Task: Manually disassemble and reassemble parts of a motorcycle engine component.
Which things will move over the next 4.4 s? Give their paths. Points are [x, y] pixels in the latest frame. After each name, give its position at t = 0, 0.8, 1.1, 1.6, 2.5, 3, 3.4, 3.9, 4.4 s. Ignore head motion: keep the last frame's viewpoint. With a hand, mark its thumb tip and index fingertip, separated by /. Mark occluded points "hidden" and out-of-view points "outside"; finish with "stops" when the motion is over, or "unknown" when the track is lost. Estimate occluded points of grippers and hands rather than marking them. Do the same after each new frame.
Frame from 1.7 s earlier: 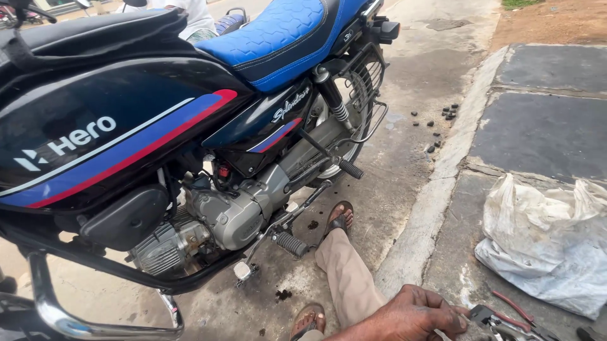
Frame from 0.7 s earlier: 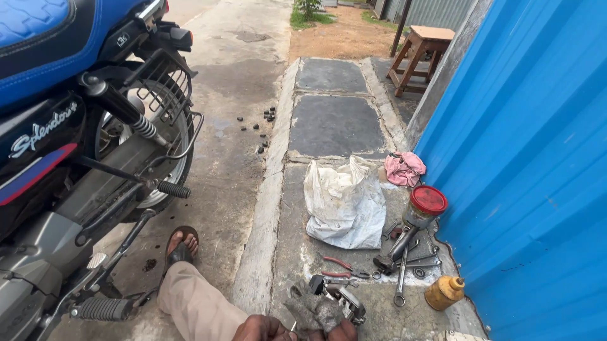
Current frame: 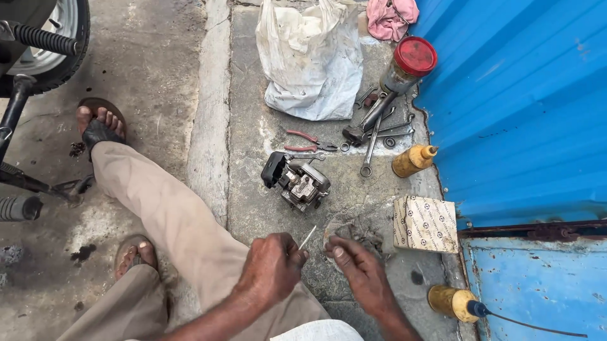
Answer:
small finned engine assembly: [299, 183] [293, 174] [286, 174] [288, 175] [274, 175] [267, 178] [268, 177] [269, 181] [271, 181]
long thin metal bolt: [307, 238] [303, 209] [305, 208] [313, 212] [310, 213] [313, 208] [313, 208] [313, 207] hidden
left hand: [302, 253]/[293, 261] [290, 207]/[305, 177] [291, 208]/[309, 178] [302, 198]/[316, 181] [275, 192]/[288, 173] [273, 191]/[286, 175] [284, 195]/[298, 179] [290, 200]/[304, 183] [297, 202]/[308, 194]
right hand: [337, 254]/[339, 241] [301, 216]/[294, 220] [301, 212]/[294, 216] [311, 217]/[304, 223] [311, 220]/[309, 220] [312, 216]/[310, 217] [313, 214]/[310, 216] [313, 213]/[309, 216] [306, 215]/[302, 217]

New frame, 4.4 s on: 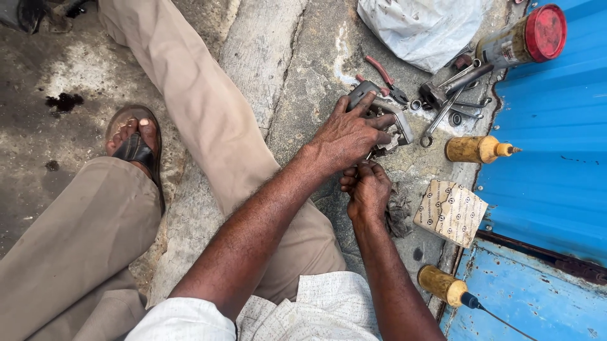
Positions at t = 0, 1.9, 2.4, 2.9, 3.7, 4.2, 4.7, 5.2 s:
small finned engine assembly: [384, 123] hidden hidden [374, 137] [361, 168] [350, 144] [362, 139] [355, 136]

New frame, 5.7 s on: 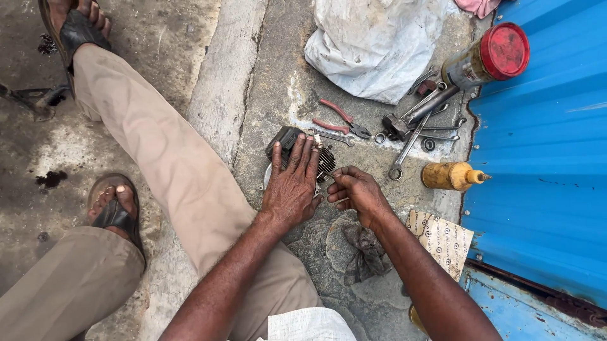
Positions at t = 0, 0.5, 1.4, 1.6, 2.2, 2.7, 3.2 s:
small finned engine assembly: [302, 163] [294, 162] [290, 148] stops
left hand: [321, 198]/[315, 148] [309, 200]/[312, 143] [306, 186]/[311, 143] [308, 183]/[310, 144] [306, 179]/[310, 143] [306, 184]/[310, 142] [302, 196]/[308, 145]
right hand: [340, 174]/[334, 174] [317, 141]/[329, 148] stops

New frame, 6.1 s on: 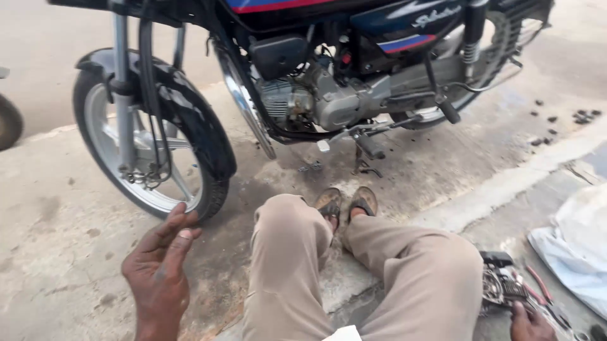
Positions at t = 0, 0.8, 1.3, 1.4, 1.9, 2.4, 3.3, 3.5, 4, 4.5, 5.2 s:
small finned engine assembly: [500, 284] [476, 286] [470, 295] [476, 296] [498, 280] [499, 279] [501, 275] [503, 276] [501, 274] stops
left hand: [186, 233]/[182, 216] [391, 130]/[391, 124] [478, 161]/[497, 155] [476, 189]/[492, 181] [473, 305]/[497, 273] [468, 290]/[500, 277] [471, 288]/[511, 283] [473, 288]/[512, 284] [475, 290]/[511, 283] [487, 295]/[510, 283] [490, 290]/[500, 277]
right hand: [518, 311]/[517, 311] [504, 301]/[505, 304] [497, 315]/[497, 314] [509, 328]/[509, 319] outside/[559, 333] [509, 307]/[514, 300] [509, 296]/[518, 298] [510, 295]/[518, 296] [508, 295]/[513, 294] [506, 293]/[511, 296] [507, 288]/[513, 284]

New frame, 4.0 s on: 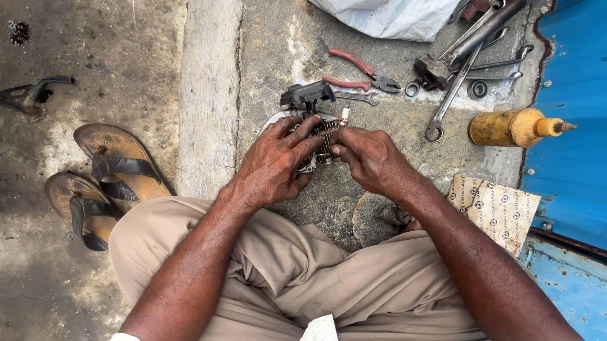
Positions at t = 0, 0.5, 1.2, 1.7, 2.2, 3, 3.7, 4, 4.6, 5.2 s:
small finned engine assembly: [308, 129] [305, 130] [304, 124] [294, 122] [285, 126] [283, 128] [288, 137] [289, 134] [288, 140] [277, 136]
red-handled pliers: [363, 75] [363, 75] [363, 75] [363, 75] [363, 75] [404, 126] [358, 155] [370, 154] [404, 201] [380, 220]
left hand: [305, 180]/[325, 133] [318, 172]/[324, 132] [316, 161]/[311, 130] [317, 174]/[313, 120] [315, 173]/[308, 121] [315, 145]/[314, 131] [312, 138]/[311, 129] [311, 138]/[311, 128] [320, 178]/[311, 131] [317, 171]/[305, 132]
right hand: [334, 151]/[337, 145] [330, 150]/[336, 149] [326, 155]/[327, 140] [331, 164]/[321, 122] [345, 110]/[350, 102] [416, 145]/[406, 144] [380, 182]/[373, 166] [379, 186]/[375, 170] [420, 194]/[403, 191] [379, 227]/[386, 214]

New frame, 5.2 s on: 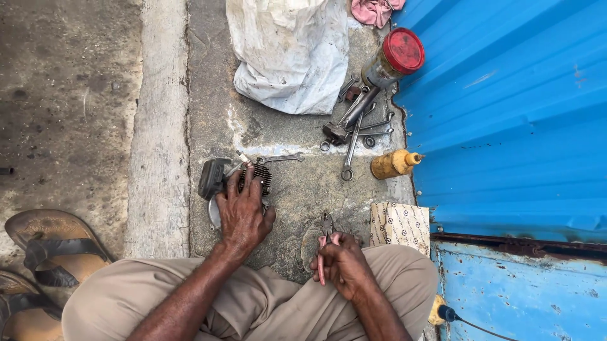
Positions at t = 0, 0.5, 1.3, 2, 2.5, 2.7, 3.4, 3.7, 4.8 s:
small finned engine assembly: [233, 187] [241, 173] [239, 165] [236, 152] [229, 163] [227, 166] [228, 166] [229, 163] [222, 167]
red-handled pliers: [325, 242] [322, 222] [326, 177] stops
silver ring spanner: [375, 134] [375, 134] [375, 134] [381, 118] [305, 197] [294, 196] [283, 181] [268, 187] [284, 173]
left hand: [269, 210]/[255, 180] [263, 205]/[268, 183] [257, 196]/[271, 171] [257, 189]/[265, 156] [258, 174]/[258, 169] [253, 175]/[254, 167] [251, 169]/[251, 164] [255, 173]/[255, 164] [252, 177]/[250, 168]
right hand: [325, 244]/[328, 235] [327, 252]/[321, 241] [335, 183]/[341, 177] [392, 123]/[398, 129] [319, 213]/[314, 211] [294, 224]/[293, 219] [282, 208]/[275, 211] [277, 208]/[270, 210] [314, 176]/[302, 167]

